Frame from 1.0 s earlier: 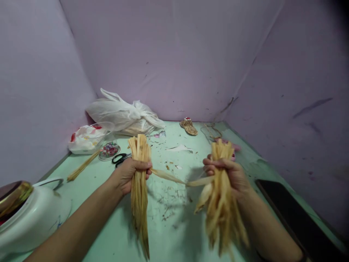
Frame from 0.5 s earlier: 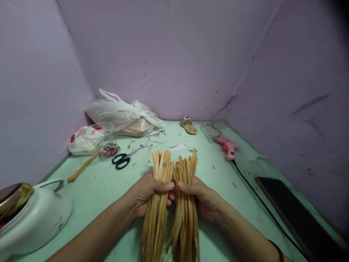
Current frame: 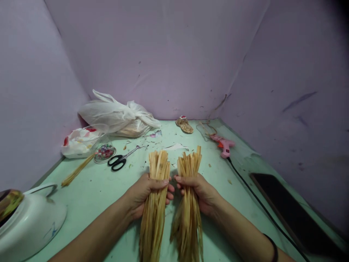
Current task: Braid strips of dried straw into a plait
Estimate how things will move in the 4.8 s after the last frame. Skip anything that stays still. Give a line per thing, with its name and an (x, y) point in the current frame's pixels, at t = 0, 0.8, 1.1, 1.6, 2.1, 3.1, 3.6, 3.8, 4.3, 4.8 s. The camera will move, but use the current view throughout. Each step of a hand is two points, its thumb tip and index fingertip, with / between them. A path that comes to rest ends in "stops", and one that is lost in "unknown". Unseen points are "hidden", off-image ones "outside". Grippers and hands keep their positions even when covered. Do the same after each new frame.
slim bundle of dried straw strips: (155, 199) (158, 205) (158, 203) (158, 203) (156, 202) (134, 188) (146, 194) (154, 200) (160, 195) (156, 196)
thick bundle of dried straw strips: (189, 200) (190, 203) (188, 202) (185, 205) (184, 204) (224, 192) (199, 198) (183, 202) (190, 191) (192, 194)
left hand: (170, 183)/(172, 183) (177, 196)/(178, 182) (175, 189)/(175, 176) (174, 184)/(171, 175) (176, 187)/(173, 179) (154, 173)/(148, 175) (166, 179)/(163, 176) (174, 183)/(170, 184) (176, 188)/(174, 185) (174, 181)/(170, 189)
right hand: (176, 178)/(178, 182) (175, 184)/(179, 180) (174, 183)/(176, 180) (172, 191)/(167, 182) (170, 189)/(165, 178) (206, 167)/(201, 160) (188, 181)/(181, 174) (171, 191)/(164, 191) (178, 178)/(177, 181) (178, 181)/(180, 183)

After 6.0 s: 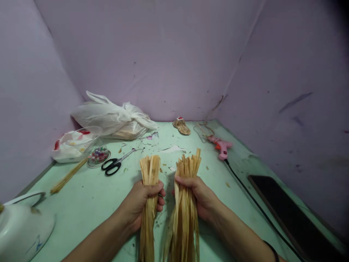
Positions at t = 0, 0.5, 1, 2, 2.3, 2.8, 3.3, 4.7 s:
slim bundle of dried straw strips: (149, 207) (157, 215) (152, 209) (150, 211) (149, 211) (150, 214) (148, 212) (155, 212)
thick bundle of dried straw strips: (186, 202) (188, 203) (189, 205) (183, 210) (184, 210) (182, 213) (182, 212) (184, 205)
left hand: (166, 184)/(163, 190) (181, 207)/(176, 199) (166, 187)/(165, 192) (168, 194)/(161, 187) (169, 193)/(163, 185) (170, 199)/(166, 188) (167, 195)/(161, 185) (176, 201)/(174, 195)
right hand: (175, 177)/(176, 183) (174, 180)/(180, 188) (176, 183)/(179, 183) (168, 195)/(164, 187) (170, 192)/(169, 182) (164, 198)/(163, 185) (172, 196)/(168, 185) (173, 178)/(177, 188)

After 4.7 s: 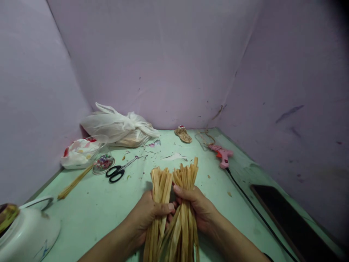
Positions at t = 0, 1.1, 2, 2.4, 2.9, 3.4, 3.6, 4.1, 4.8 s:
slim bundle of dried straw strips: (158, 218) (157, 215) (161, 222) (152, 213) (136, 205) (158, 220) (157, 220) (160, 219) (155, 219)
thick bundle of dried straw strips: (185, 213) (185, 214) (183, 222) (188, 216) (231, 214) (185, 219) stops
left hand: (177, 208)/(176, 202) (171, 202)/(171, 187) (176, 207)/(173, 193) (162, 192)/(160, 191) (154, 187)/(150, 183) (173, 203)/(174, 190) (171, 203)/(171, 194) (171, 204)/(173, 189) (171, 202)/(171, 187)
right hand: (175, 185)/(179, 195) (173, 197)/(176, 194) (169, 204)/(167, 193) (180, 194)/(180, 192) (208, 184)/(203, 179) (169, 196)/(174, 197) (171, 197)/(175, 198) (172, 194)/(176, 191) (170, 200)/(169, 185)

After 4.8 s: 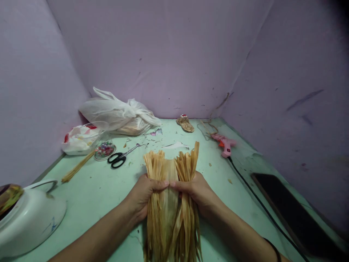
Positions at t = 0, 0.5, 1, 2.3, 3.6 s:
slim bundle of dried straw strips: (156, 202) (157, 203) (157, 201) (159, 185) (140, 189)
thick bundle of dried straw strips: (187, 202) (185, 204) (184, 202) (184, 183) (201, 190)
left hand: (172, 187)/(173, 173) (175, 190)/(173, 174) (175, 192)/(176, 177) (172, 193)/(175, 178) (153, 171)/(151, 164)
right hand: (171, 185)/(171, 171) (169, 186)/(169, 173) (169, 188)/(166, 176) (172, 185)/(166, 179) (189, 174)/(189, 170)

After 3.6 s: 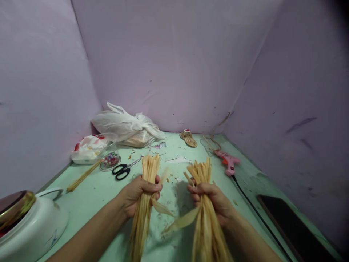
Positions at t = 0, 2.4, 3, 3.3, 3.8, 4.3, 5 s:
slim bundle of dried straw strips: (145, 204) (163, 216) (160, 214) (161, 217) (159, 218) (160, 218) (161, 213)
thick bundle of dried straw strips: (206, 210) (192, 216) (191, 217) (190, 220) (190, 220) (189, 221) (191, 217)
left hand: (158, 186)/(156, 178) (181, 206)/(176, 198) (179, 204)/(171, 195) (179, 204)/(173, 194) (178, 206)/(179, 192) (181, 207)/(178, 194) (177, 204)/(181, 188)
right hand: (193, 191)/(193, 187) (178, 199)/(179, 198) (176, 202)/(174, 194) (176, 202)/(173, 193) (176, 206)/(171, 189) (173, 206)/(170, 189) (181, 202)/(174, 187)

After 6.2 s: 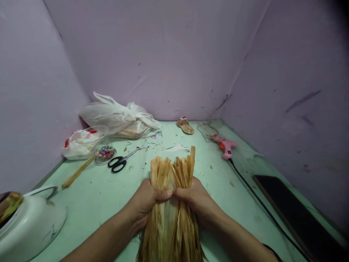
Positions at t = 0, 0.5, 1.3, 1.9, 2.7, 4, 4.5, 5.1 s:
slim bundle of dried straw strips: (160, 208) (147, 200) (156, 208) (155, 205) (132, 186) (155, 207) (154, 202) (136, 183)
thick bundle of dried straw strips: (185, 207) (204, 205) (185, 208) (185, 207) (237, 198) (183, 209) (186, 204) (235, 196)
left hand: (176, 196)/(177, 183) (164, 184)/(163, 182) (174, 194)/(175, 182) (172, 191)/(174, 176) (146, 170)/(144, 167) (173, 195)/(168, 195) (169, 189)/(165, 185) (145, 166)/(142, 163)
right hand: (170, 192)/(167, 180) (188, 185)/(186, 185) (171, 192)/(170, 183) (173, 190)/(170, 176) (222, 164)/(218, 160) (165, 197)/(163, 187) (176, 191)/(176, 186) (232, 166)/(213, 154)

